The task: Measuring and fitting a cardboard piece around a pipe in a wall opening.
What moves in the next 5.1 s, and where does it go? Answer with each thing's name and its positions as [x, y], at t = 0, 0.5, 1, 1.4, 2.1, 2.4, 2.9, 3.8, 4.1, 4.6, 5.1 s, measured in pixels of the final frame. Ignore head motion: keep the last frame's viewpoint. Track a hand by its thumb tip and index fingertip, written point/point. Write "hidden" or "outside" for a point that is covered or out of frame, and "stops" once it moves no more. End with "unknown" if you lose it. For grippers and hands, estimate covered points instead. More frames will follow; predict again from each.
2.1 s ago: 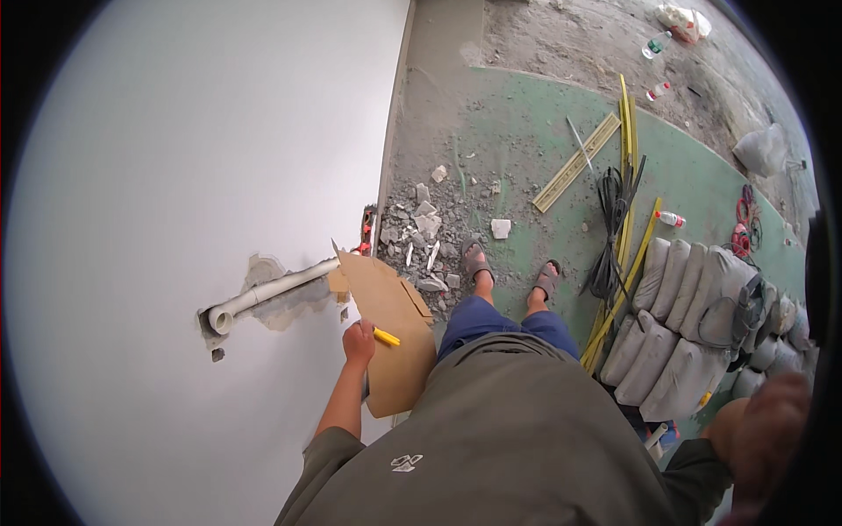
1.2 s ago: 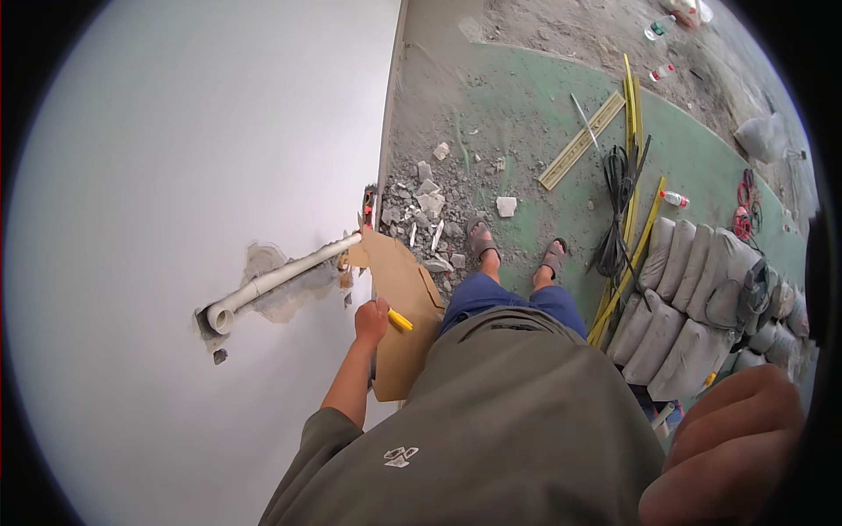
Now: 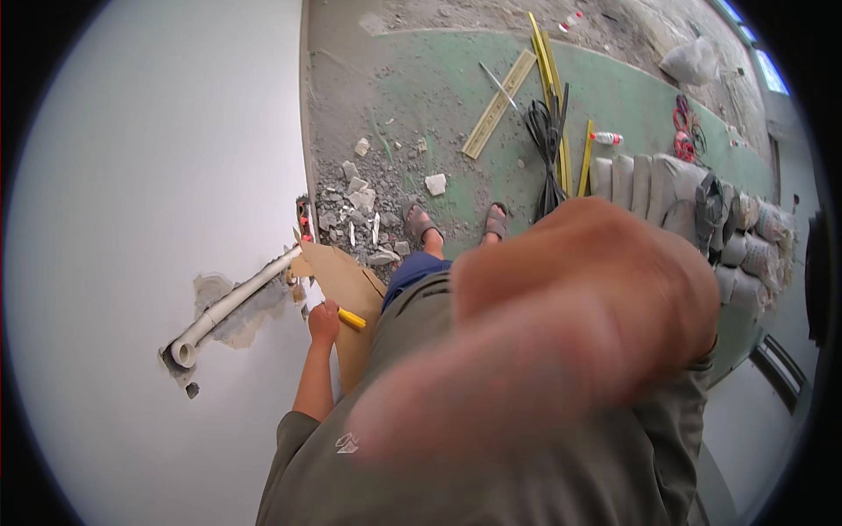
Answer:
brown cardboard piece: [347, 296] [350, 297] [349, 292] [347, 288] [338, 279] [335, 240] [360, 155] outside outside outside outside
yellow utility knife: [350, 317] [353, 315] [355, 312] [354, 311] [345, 301] [346, 276] [369, 210] outside outside outside outside
left hand: [335, 304]/[333, 309] [332, 296]/[334, 301] [337, 298]/[337, 303] [337, 299]/[335, 304] [332, 287]/[327, 291] [331, 260]/[326, 266] [361, 200]/[356, 202] outside outside outside outside
right hand: [476, 307]/[428, 300] outside/[320, 452] unknown

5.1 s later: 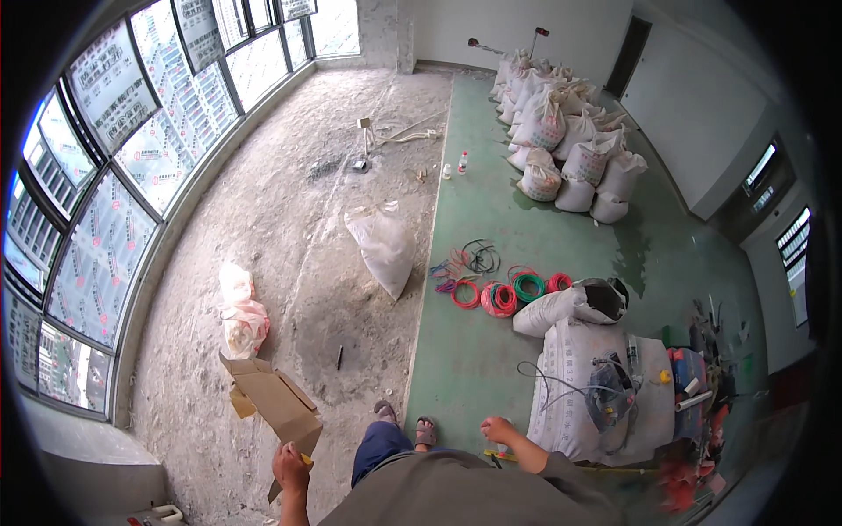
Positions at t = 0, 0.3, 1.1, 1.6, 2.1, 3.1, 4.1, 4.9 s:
brown cardboard piece: [276, 405] [303, 319] [416, 224] [479, 209] [487, 237] hidden hidden hidden
yellow utility knife: [305, 459] [315, 375] [405, 261] [452, 205] [463, 210] hidden hidden hidden
left hand: [292, 445]/[295, 448] [304, 362]/[307, 361] [389, 245]/[388, 247] [463, 193]/[457, 200] [486, 218]/[479, 217] [472, 322]/[474, 311] [570, 450]/[570, 438] [609, 501]/[608, 491]
right hand: [481, 429]/[482, 428] [489, 437]/[490, 434] [480, 363]/[480, 365] [504, 326]/[502, 331] [396, 383]/[384, 385] [432, 495]/[429, 491] outside outside

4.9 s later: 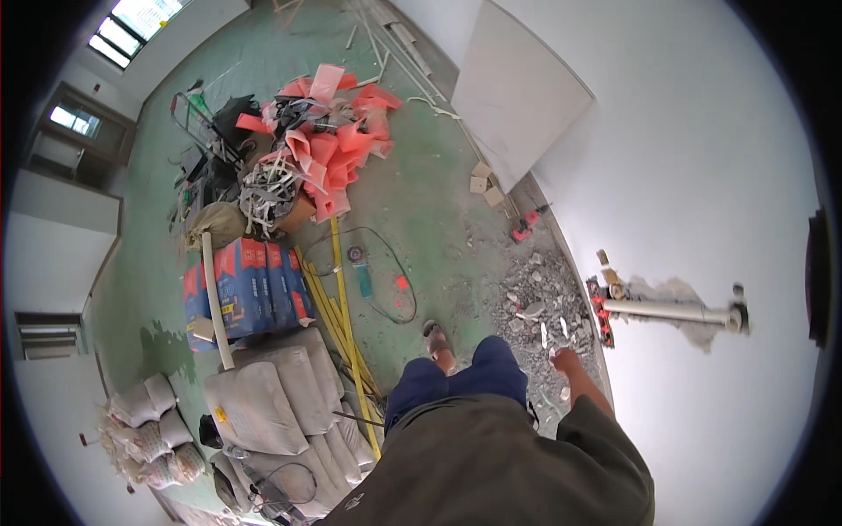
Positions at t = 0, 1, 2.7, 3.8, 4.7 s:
brown cardboard piece: hidden [397, 351] outside [233, 27] [254, 61]
red cordless drill: [528, 225] [535, 228] [458, 33] outside [242, 42]
left hand: [354, 474]/[347, 467] [366, 380]/[365, 381] outside [248, 16]/[254, 22] [260, 42]/[268, 43]
right hand: [554, 358]/[560, 359] [537, 234]/[542, 249] [477, 56]/[489, 57] [262, 7]/[257, 6] [231, 41]/[232, 43]

